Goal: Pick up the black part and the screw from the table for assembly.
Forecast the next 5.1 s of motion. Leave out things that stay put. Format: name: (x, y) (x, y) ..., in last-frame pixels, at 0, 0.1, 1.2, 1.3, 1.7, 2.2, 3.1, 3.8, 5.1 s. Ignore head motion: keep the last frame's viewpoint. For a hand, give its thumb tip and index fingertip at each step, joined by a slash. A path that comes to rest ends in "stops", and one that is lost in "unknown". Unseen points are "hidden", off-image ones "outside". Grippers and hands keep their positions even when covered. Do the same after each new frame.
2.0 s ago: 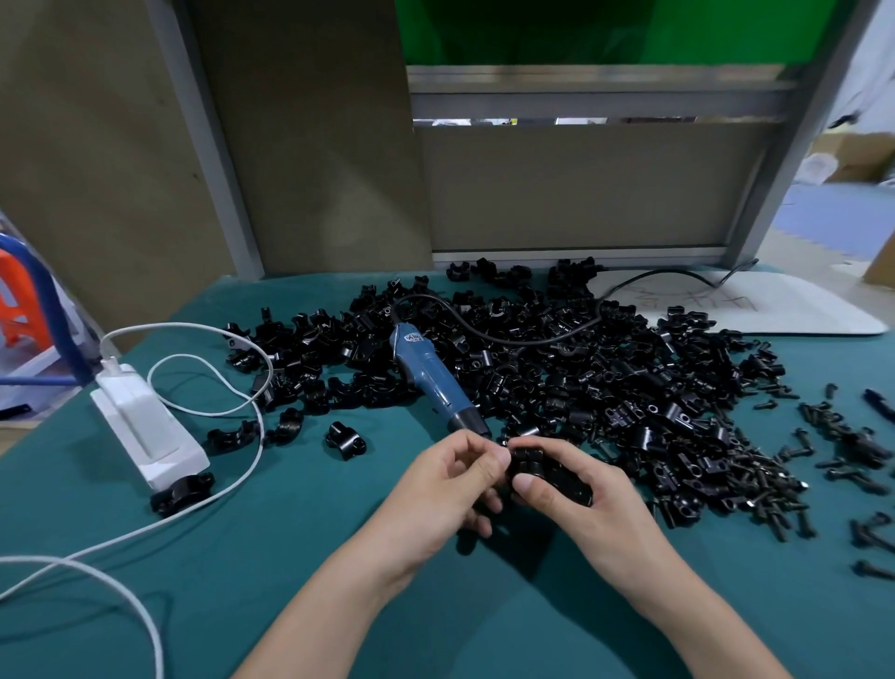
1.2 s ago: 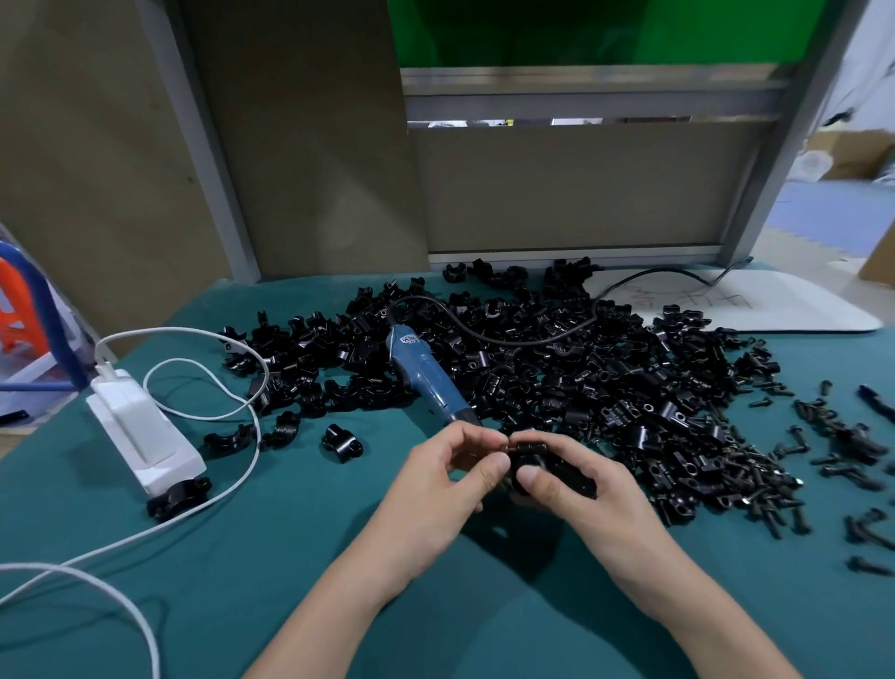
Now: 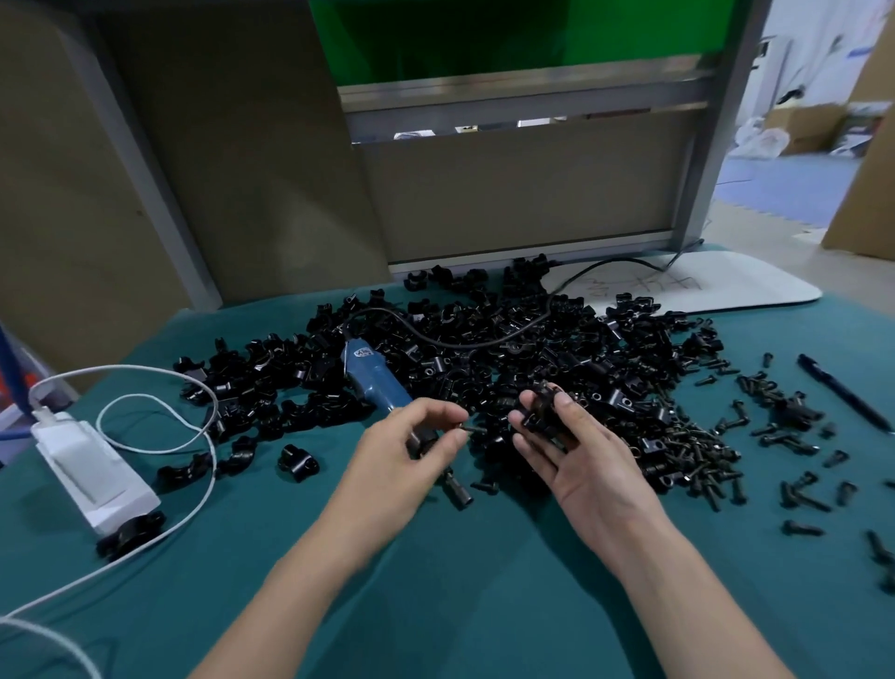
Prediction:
black clamp assembly: (547, 419) (533, 422) (488, 450) (487, 450) (488, 451) (485, 453) (484, 456) stops
dark screw: (473, 428) (467, 437) (466, 463) (465, 463) (463, 459) (462, 462) (464, 469) stops
left hand: (463, 431)/(470, 422) (457, 442)/(460, 430) (472, 468)/(476, 462) (470, 465)/(473, 469) (475, 467)/(470, 456) (468, 461)/(465, 460) (467, 471)/(467, 468) (468, 476)/(468, 473) (470, 473)/(467, 487)
right hand: (556, 396)/(533, 388) (539, 403)/(513, 398) (490, 433)/(467, 427) (487, 435)/(466, 427) (488, 434)/(467, 426) (483, 437)/(466, 426) (483, 443)/(464, 429) stops

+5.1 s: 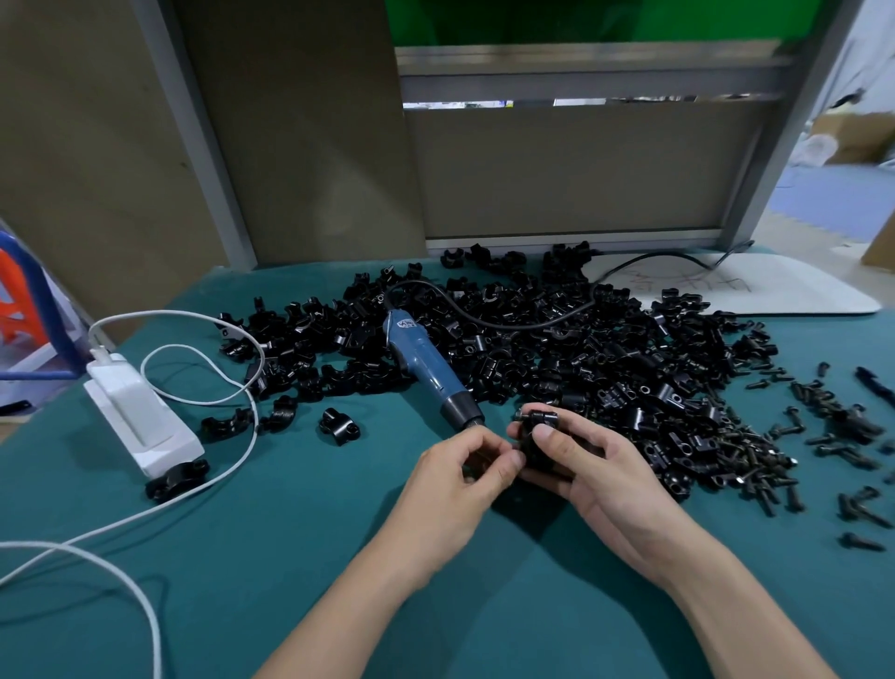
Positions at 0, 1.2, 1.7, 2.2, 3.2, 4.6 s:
blue electric screwdriver: (432, 371) (432, 371) (432, 371) (432, 371) (432, 371) (449, 318)
black clamp assembly: (540, 441) (539, 444) (539, 446) (541, 443) (545, 435) (599, 405)
dark screw: (516, 451) (513, 461) (512, 455) (513, 446) (516, 437) (579, 403)
left hand: (522, 453)/(518, 466) (517, 470)/(513, 466) (517, 460)/(517, 464) (517, 448)/(513, 476) (513, 454)/(514, 437) (446, 265)/(447, 287)
right hand: (541, 427)/(519, 408) (535, 433)/(516, 408) (534, 433)/(513, 411) (540, 430)/(518, 408) (550, 419)/(526, 403) (604, 388)/(584, 384)

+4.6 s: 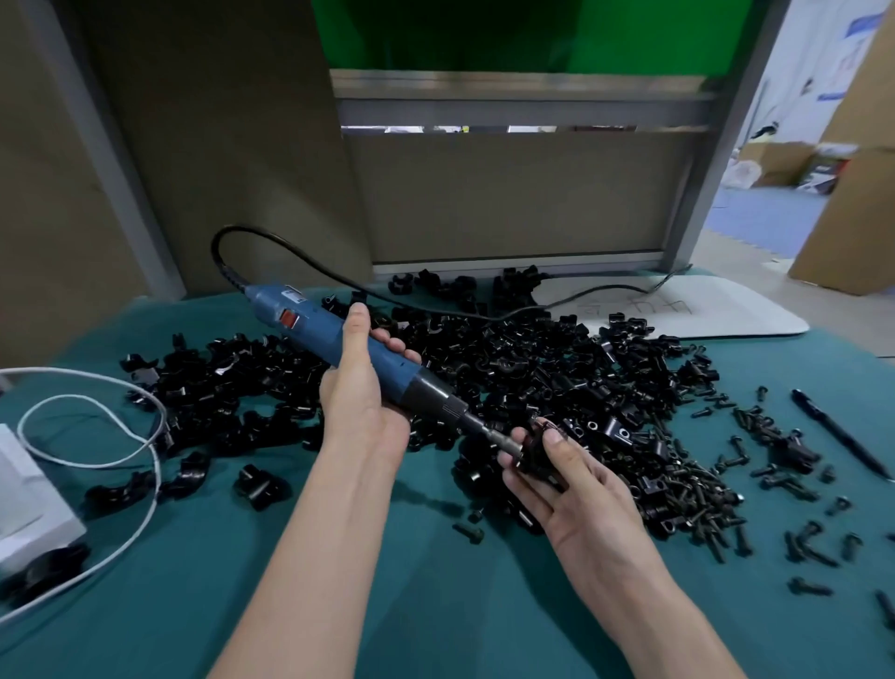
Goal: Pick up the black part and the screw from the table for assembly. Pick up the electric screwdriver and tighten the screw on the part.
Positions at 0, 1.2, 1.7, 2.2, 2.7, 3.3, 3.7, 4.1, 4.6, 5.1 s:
blue electric screwdriver: (375, 364) (376, 379) (377, 378) (335, 399) (343, 394) (351, 404) stops
black clamp assembly: (541, 454) (538, 458) (539, 456) (541, 466) (528, 467) (522, 471) (524, 471) (523, 470) (525, 470) (511, 478)
left hand: (374, 303)/(376, 327) (393, 342)/(383, 353) (394, 346)/(382, 354) (343, 363)/(328, 373) (346, 356)/(337, 368) (353, 368)/(343, 380) (356, 370)/(347, 382) (358, 369)/(351, 382) (364, 371)/(355, 383) (359, 375)/(347, 379)
right hand: (546, 435)/(526, 429) (543, 441)/(526, 432) (541, 441)/(524, 430) (511, 464)/(512, 423) (494, 465)/(493, 434) (485, 470)/(486, 431) (486, 470)/(485, 434) (487, 470)/(486, 435) (491, 466)/(486, 436) (478, 485)/(474, 447)

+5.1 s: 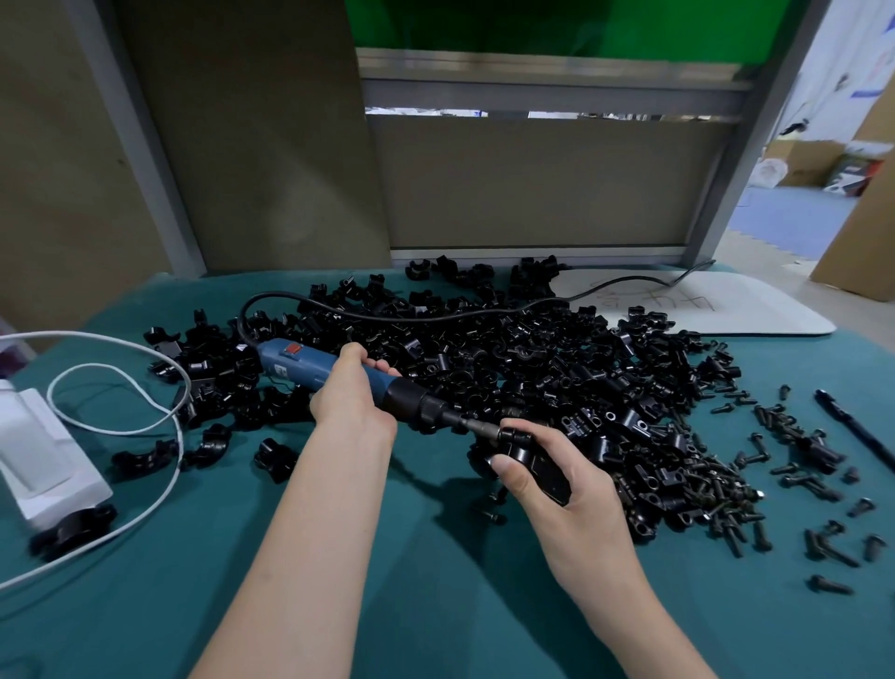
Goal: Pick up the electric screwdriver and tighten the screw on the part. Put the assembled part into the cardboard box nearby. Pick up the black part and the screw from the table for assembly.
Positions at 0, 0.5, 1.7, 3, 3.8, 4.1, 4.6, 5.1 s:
blue electric screwdriver: (372, 385) (358, 399) (366, 397) stops
black clamp assembly: (531, 461) (548, 452) outside hidden hidden hidden hidden hidden
black clamp half: hidden hidden hidden hidden (543, 361) (526, 372) stops
left hand: (379, 356)/(366, 359) (345, 360)/(346, 374) outside (336, 462)/(254, 418) (326, 401)/(278, 385) (326, 397)/(289, 393) (253, 375)/(250, 383) (258, 363)/(258, 368)
right hand: (498, 466)/(495, 429) (522, 449)/(520, 414) outside (529, 477)/(569, 420) (532, 356)/(537, 325) (516, 377)/(528, 353) (513, 369)/(528, 370) (512, 372)/(521, 361)

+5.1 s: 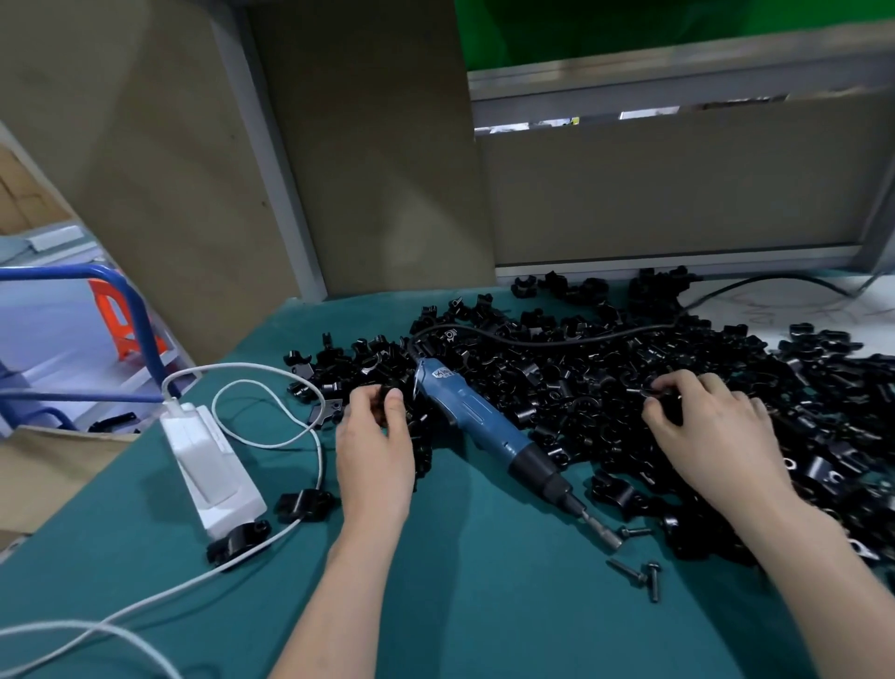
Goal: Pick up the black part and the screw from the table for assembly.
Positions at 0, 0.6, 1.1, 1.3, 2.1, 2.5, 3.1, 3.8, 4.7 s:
black clamp half: (670, 406) (653, 391) (650, 391) (648, 398) (653, 584) (615, 605) (654, 516) (654, 525) (626, 546)
black clamp half: hidden hidden hidden (340, 352) (356, 374) (545, 515) (524, 463) (566, 508) (568, 504)
left hand: (387, 390)/(385, 393) (352, 341)/(347, 359) (389, 365)/(377, 382) (352, 351)/(352, 371) (365, 362)/(366, 377) (556, 490)/(573, 508) (534, 488)/(527, 469) (577, 501)/(595, 504) (575, 506)/(572, 477)
right hand: (654, 406)/(662, 392) (640, 401)/(642, 378) (642, 402)/(640, 378) (641, 408)/(636, 383) (615, 579)/(585, 566) (573, 628)/(550, 545) (654, 530)/(616, 493) (683, 507)/(634, 506) (638, 560)/(621, 471)

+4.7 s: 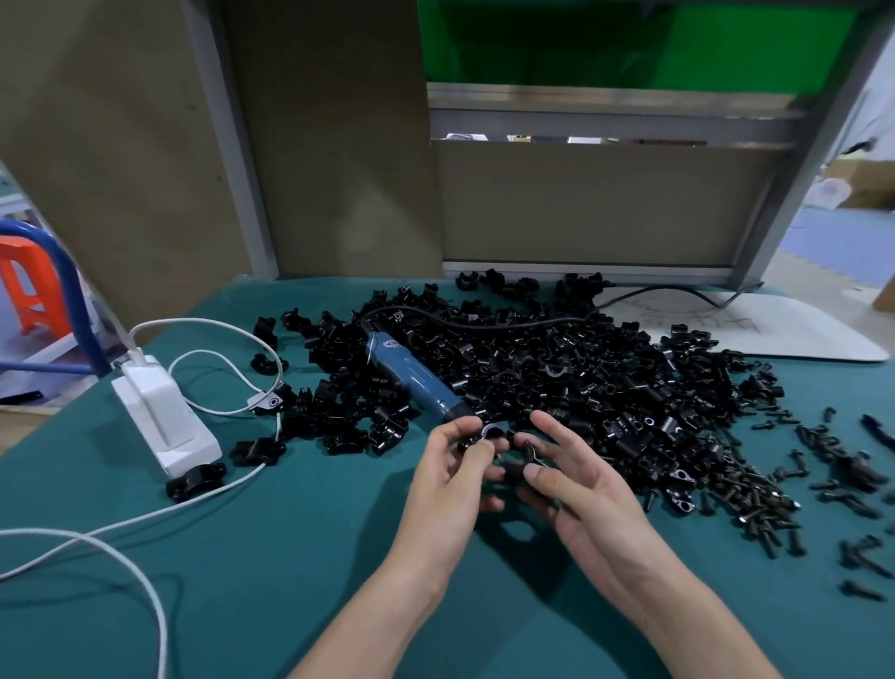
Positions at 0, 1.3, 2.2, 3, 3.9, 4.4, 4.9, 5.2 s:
black clamp half: (522, 468) (547, 452) (553, 447) (544, 446) (853, 511) (809, 501) (766, 496) (751, 490)
black clamp half: (482, 440) (526, 448) (535, 445) (527, 448) (835, 498) (792, 489) (753, 486) (740, 482)
left hand: (487, 441)/(487, 420) (535, 471)/(532, 430) (536, 468)/(534, 444) (537, 473)/(542, 464) (603, 446)/(607, 435) (595, 448)/(589, 437) (589, 428)/(574, 407) (563, 490)/(553, 480)
right hand: (528, 474)/(524, 416) (555, 423)/(532, 407) (561, 454)/(535, 417) (553, 443)/(525, 413) outside/(808, 473) (835, 491)/(768, 469) (798, 486)/(739, 466) (776, 482)/(735, 465)

